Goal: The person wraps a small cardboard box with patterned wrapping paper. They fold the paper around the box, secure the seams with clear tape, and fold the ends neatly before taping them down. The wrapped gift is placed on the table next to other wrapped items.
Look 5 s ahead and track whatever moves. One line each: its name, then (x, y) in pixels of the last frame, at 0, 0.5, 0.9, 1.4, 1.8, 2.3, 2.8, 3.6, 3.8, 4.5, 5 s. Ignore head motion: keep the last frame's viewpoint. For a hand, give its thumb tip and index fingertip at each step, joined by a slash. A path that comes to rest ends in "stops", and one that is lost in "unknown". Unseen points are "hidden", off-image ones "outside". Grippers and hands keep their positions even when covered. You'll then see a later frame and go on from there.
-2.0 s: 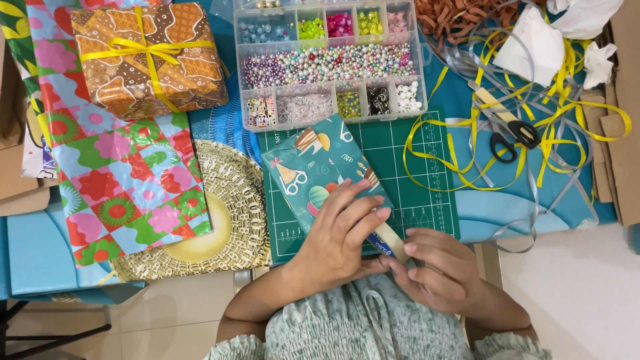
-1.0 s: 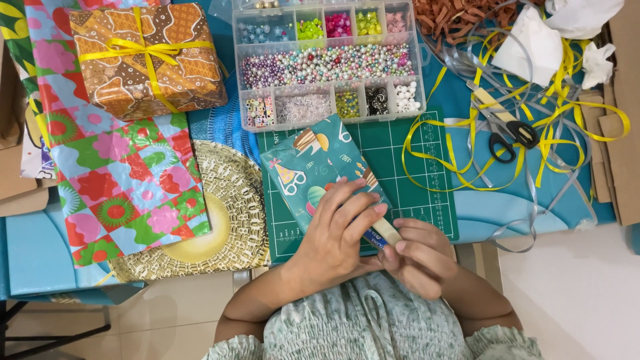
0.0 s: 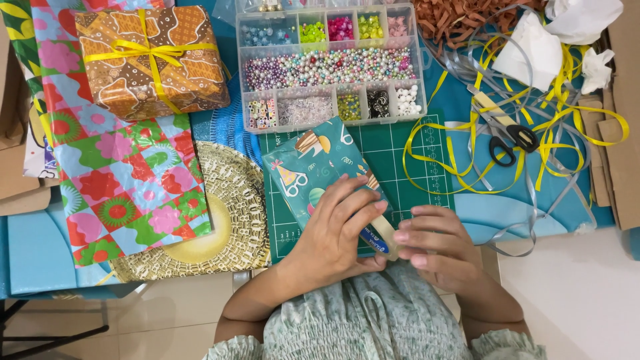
roll of clear tape: (377, 234) (380, 230) (381, 233) (380, 229) (381, 225) (373, 227) (373, 227) (368, 226) (368, 223) (362, 256) (354, 283)
left hand: (388, 262)/(381, 206) (390, 241)/(396, 193) (387, 243)/(396, 197) (383, 249)/(393, 194) (383, 254)/(394, 197) (382, 248)/(387, 194) (385, 259)/(388, 195) (380, 257)/(380, 192) (380, 250)/(388, 194) (389, 270)/(353, 225) (398, 273)/(409, 209)
right hand: (402, 252)/(413, 256) (403, 243)/(413, 259) (423, 251)/(419, 254) (429, 265)/(434, 265) (415, 248)/(425, 258) (392, 225)/(401, 222) (402, 231)/(398, 217) (402, 234)/(403, 235) (406, 223)/(406, 236) (470, 254)/(499, 282) (424, 204)/(425, 215)

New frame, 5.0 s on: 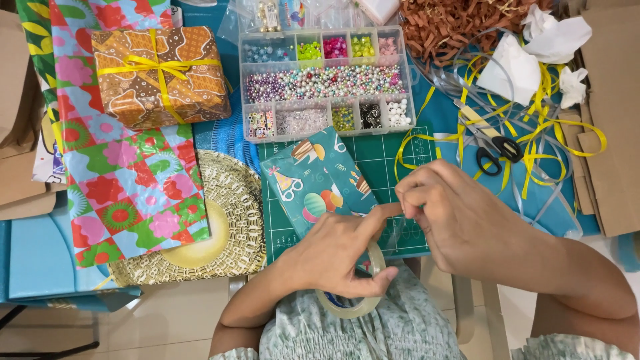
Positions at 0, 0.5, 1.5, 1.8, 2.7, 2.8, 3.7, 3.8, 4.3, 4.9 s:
box wrapped in teal birthday paper: (322, 192) (322, 192) (322, 192) (322, 192) (322, 192) (322, 192) (322, 192) (322, 192) (335, 183) (333, 181)
roll of clear tape: (351, 282) (362, 288) (354, 275) (341, 281) (338, 285) (338, 284) (368, 234) (374, 231) (524, 127) (483, 134)
black-handled scissors: (490, 147) (490, 147) (498, 209) (439, 257) (430, 256) (429, 255) (495, 132) stops
left hand: (392, 272)/(402, 211) (389, 290)/(410, 228) (379, 274)/(397, 212) (377, 275)/(398, 214) (378, 282)/(400, 222) (380, 282)/(402, 222) (368, 258)/(314, 183) (368, 257)/(319, 185) (377, 264)/(348, 215) (349, 225)/(359, 203)
right hand: (416, 205)/(417, 215) (421, 167)/(431, 148) (490, 232)/(473, 199) (442, 296)/(422, 254) (432, 291)/(414, 254) (431, 285)/(414, 255) (452, 207)/(448, 175) (407, 312)/(400, 234) (509, 155)/(517, 157) (383, 255)/(376, 255)

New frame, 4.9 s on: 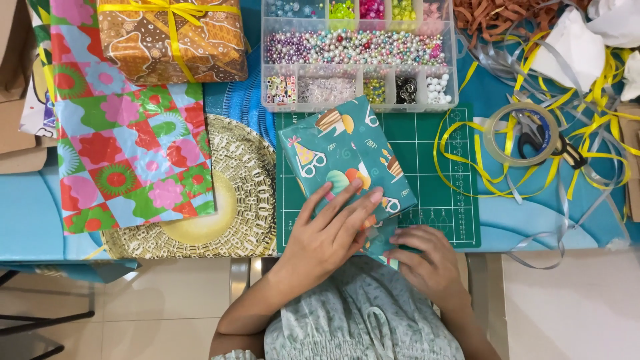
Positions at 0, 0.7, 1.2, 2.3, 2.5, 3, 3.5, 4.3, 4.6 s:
left hand: (364, 220)/(377, 198) (359, 230)/(383, 209) (372, 233)/(383, 217) (367, 243)/(385, 229) (371, 234)/(380, 224) (371, 232)/(388, 232) (370, 225)/(380, 215) (371, 223)/(377, 214) (368, 229)/(377, 220)
right hand: (394, 253)/(386, 252) (388, 253)/(384, 251) (391, 236)/(402, 237) (369, 253)/(368, 225) (366, 243)/(371, 238) (374, 254)/(378, 251) (397, 211)/(399, 200) (389, 213)/(390, 199) (387, 214)/(386, 200)

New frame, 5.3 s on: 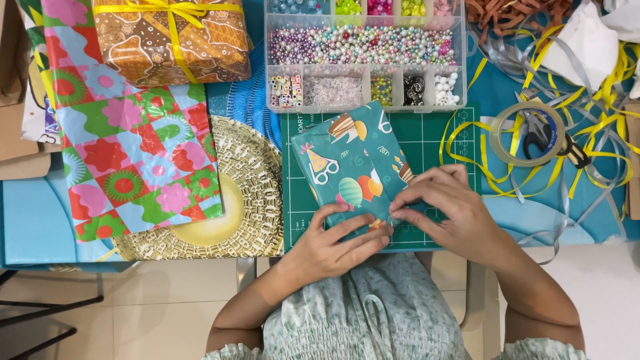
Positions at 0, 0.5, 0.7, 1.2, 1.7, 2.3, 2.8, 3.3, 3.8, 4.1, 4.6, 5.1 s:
box wrapped in teal birthday paper: (356, 172) (359, 172) (359, 173) (358, 172) (355, 166) (378, 183) (395, 213) (388, 163) (405, 163) stops
yellow ribbon: (564, 114) (564, 114) (564, 114) (564, 114) (564, 114) (564, 114) (564, 114) (564, 114) (564, 114) (564, 114) (564, 114) (554, 81)
left hand: (376, 245)/(392, 238) (376, 245)/(391, 239) (378, 246)/(393, 239) (384, 239)/(394, 231) (387, 219)/(395, 189) (398, 241)/(410, 220) (388, 293)/(386, 243) (330, 155)/(304, 109) (326, 198)/(310, 148) (300, 193)/(283, 152) (359, 169)/(370, 148) (510, 121)/(535, 51)
right hand: (395, 211)/(393, 205) (391, 200)/(393, 198) (389, 201)/(392, 198) (405, 172)/(413, 162) (420, 197)/(405, 168) (443, 189)/(422, 166) (484, 191)/(447, 159) (441, 176)/(448, 132) (473, 175)/(467, 146) (512, 157)/(515, 141) (473, 167)/(484, 168) (570, 79)/(572, 87)

